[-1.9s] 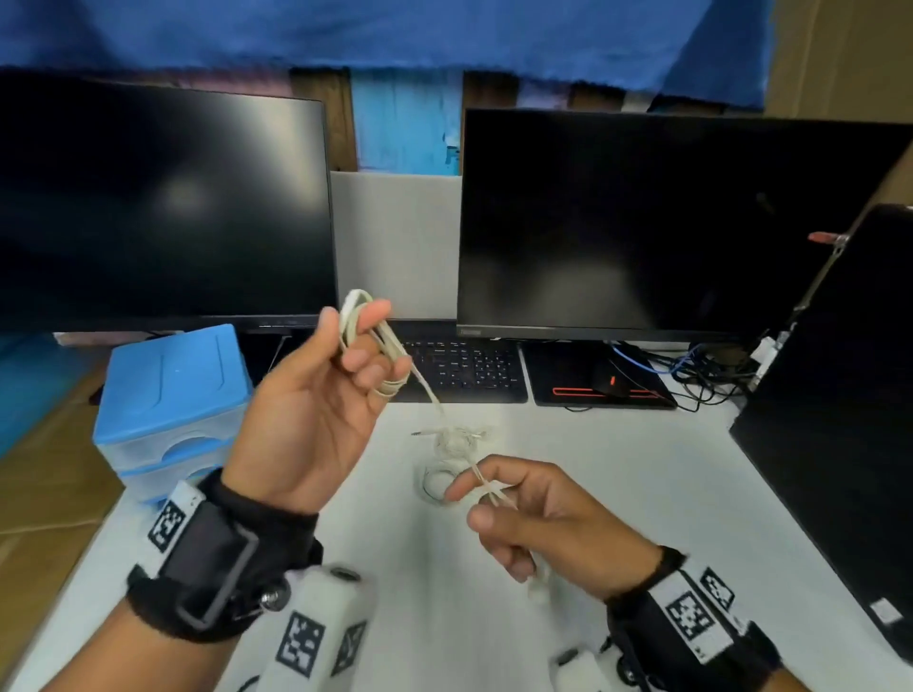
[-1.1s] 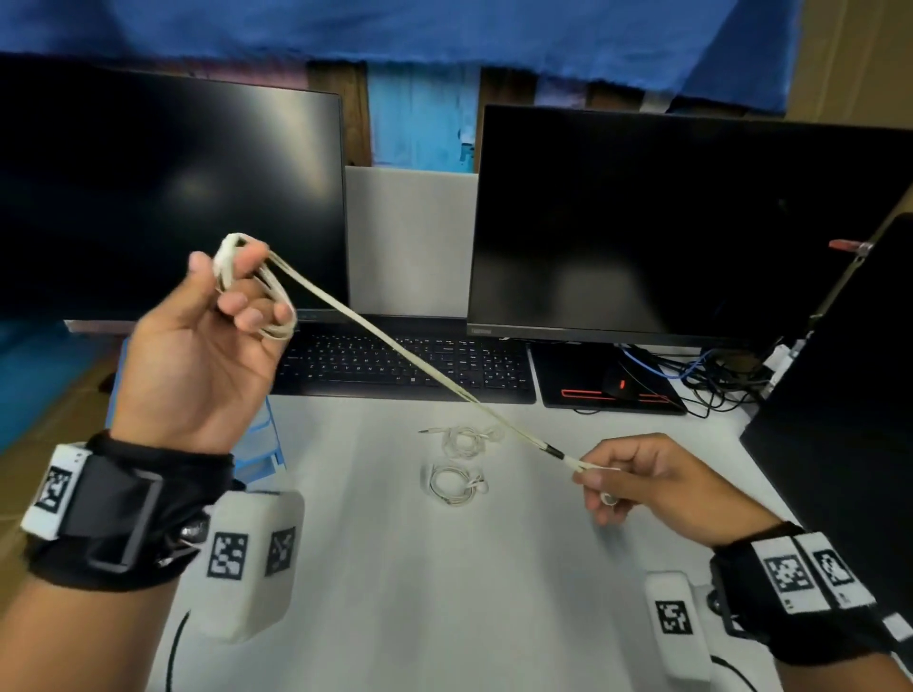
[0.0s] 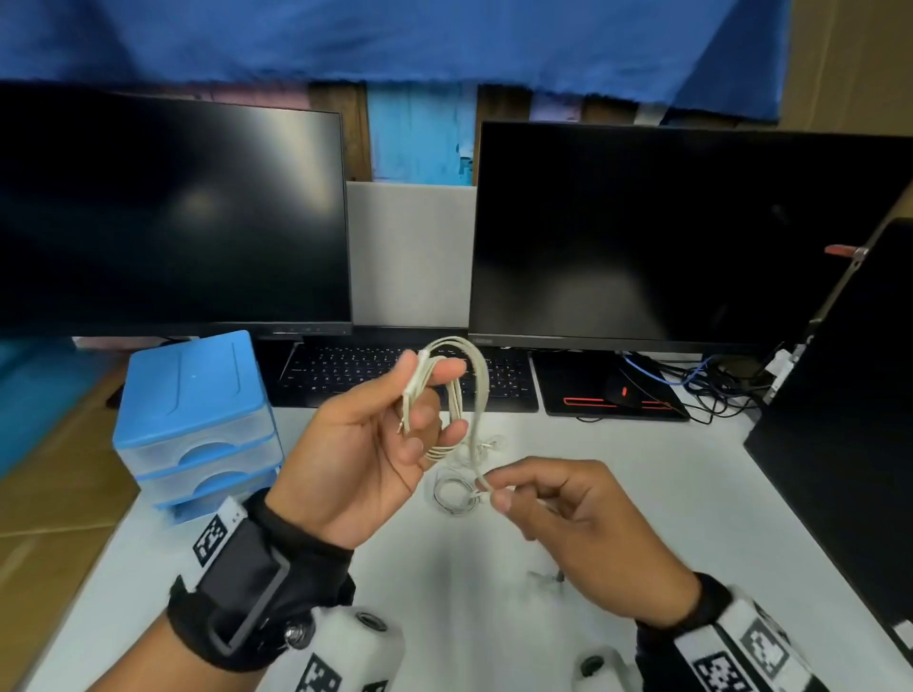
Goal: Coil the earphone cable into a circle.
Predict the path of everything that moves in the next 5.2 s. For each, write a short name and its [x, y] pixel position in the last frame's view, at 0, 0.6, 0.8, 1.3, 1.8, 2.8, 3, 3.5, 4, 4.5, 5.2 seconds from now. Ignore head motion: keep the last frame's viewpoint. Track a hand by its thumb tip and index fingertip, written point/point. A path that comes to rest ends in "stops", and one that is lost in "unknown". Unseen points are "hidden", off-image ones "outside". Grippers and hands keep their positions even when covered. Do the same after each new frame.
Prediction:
white earphone cable: [449, 392] [366, 354] [395, 370] [508, 438] [434, 407] [494, 469] [496, 470] [513, 469] [530, 470] [514, 496] [515, 467]
left hand: [410, 357]/[466, 371] [336, 312]/[386, 305] [400, 354]/[422, 340] [490, 411]/[543, 437] [439, 392]/[461, 372] [482, 430]/[504, 501] [482, 433]/[522, 500] [501, 434]/[542, 482] [501, 452]/[542, 469] [500, 471]/[536, 514] [501, 468]/[516, 465]
right hand: [500, 496]/[484, 491] [492, 515]/[471, 516] [447, 588]/[424, 570] [577, 440]/[557, 436] [461, 543]/[430, 498] [496, 502]/[487, 492] [496, 491]/[485, 485] [515, 472]/[499, 473] [527, 471]/[513, 471] [524, 485]/[502, 471] [537, 478]/[518, 439]

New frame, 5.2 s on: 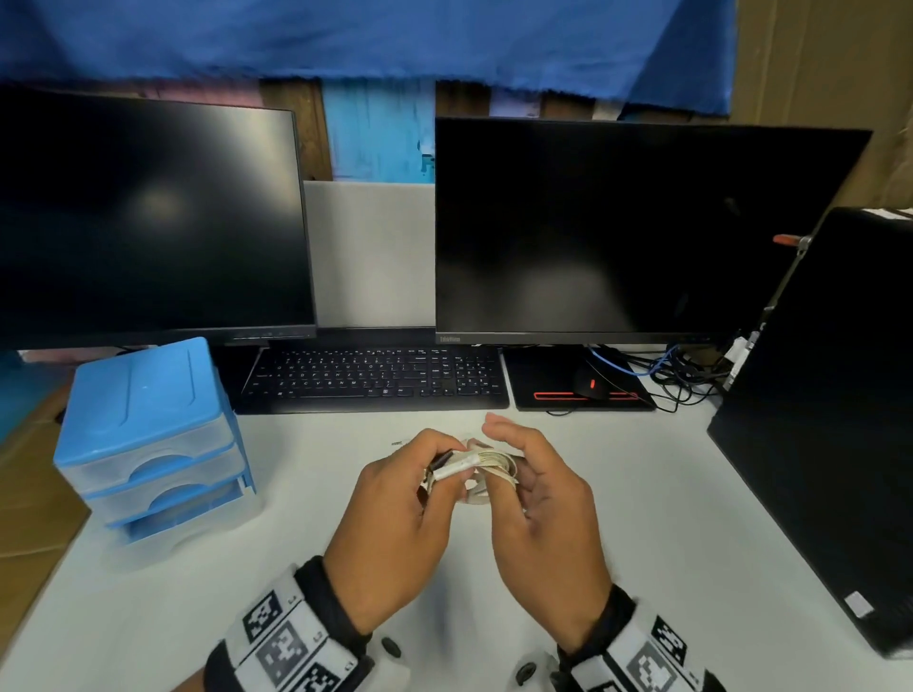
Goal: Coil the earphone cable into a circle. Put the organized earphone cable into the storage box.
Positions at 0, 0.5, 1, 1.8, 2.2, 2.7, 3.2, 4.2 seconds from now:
white earphone cable: [474, 465] [459, 477] [458, 481] [453, 466] [417, 445] [329, 451] [312, 474] [160, 439]
clear plastic drawer: [148, 458] [148, 458] [148, 458] [148, 458] [148, 458] [148, 458] [148, 458] [113, 493]
left hand: [461, 467]/[475, 463] [462, 479]/[464, 485] [455, 473]/[465, 471] [452, 438]/[467, 451] [416, 423]/[431, 413] [330, 442]/[340, 412] [300, 473]/[301, 431] [169, 464]/[181, 472]
right hand: [496, 474]/[476, 437] [477, 473]/[473, 472] [477, 485]/[460, 475] [465, 470]/[465, 429] [439, 424]/[421, 414] [327, 432]/[308, 419] [314, 458]/[311, 452] [160, 422]/[167, 418]

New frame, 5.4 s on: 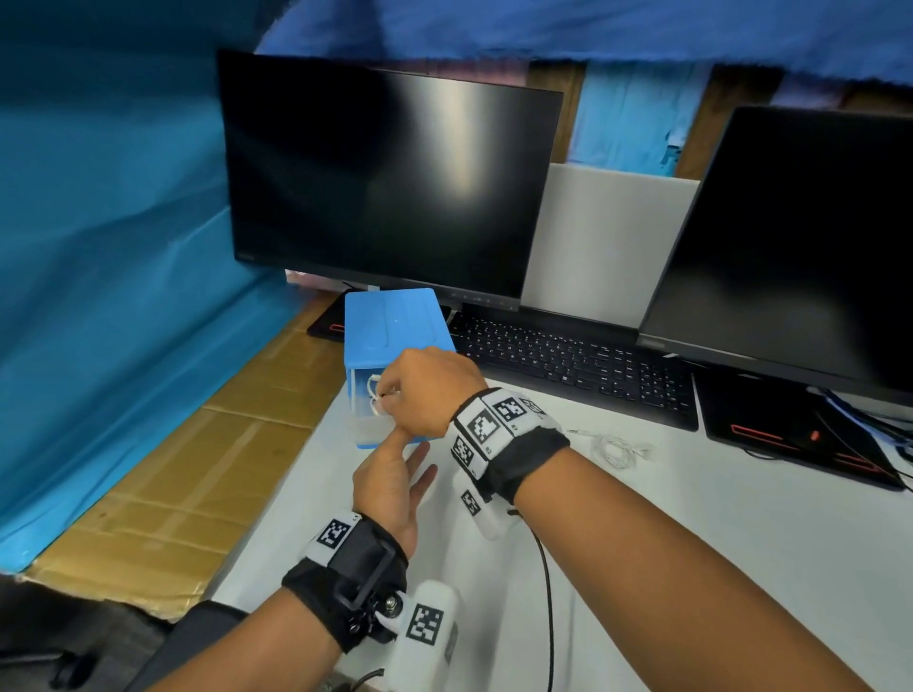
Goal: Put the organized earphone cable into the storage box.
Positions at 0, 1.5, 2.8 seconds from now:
clear plastic drawer: [369, 418] [377, 389] [377, 389]
clear plastic drawer: hidden [390, 442] [419, 412]
left hand: [418, 425]/[420, 419] [442, 453]/[439, 458] [436, 452]/[443, 453]
right hand: [385, 389]/[387, 404] [430, 422]/[439, 435] [609, 454]/[618, 462]

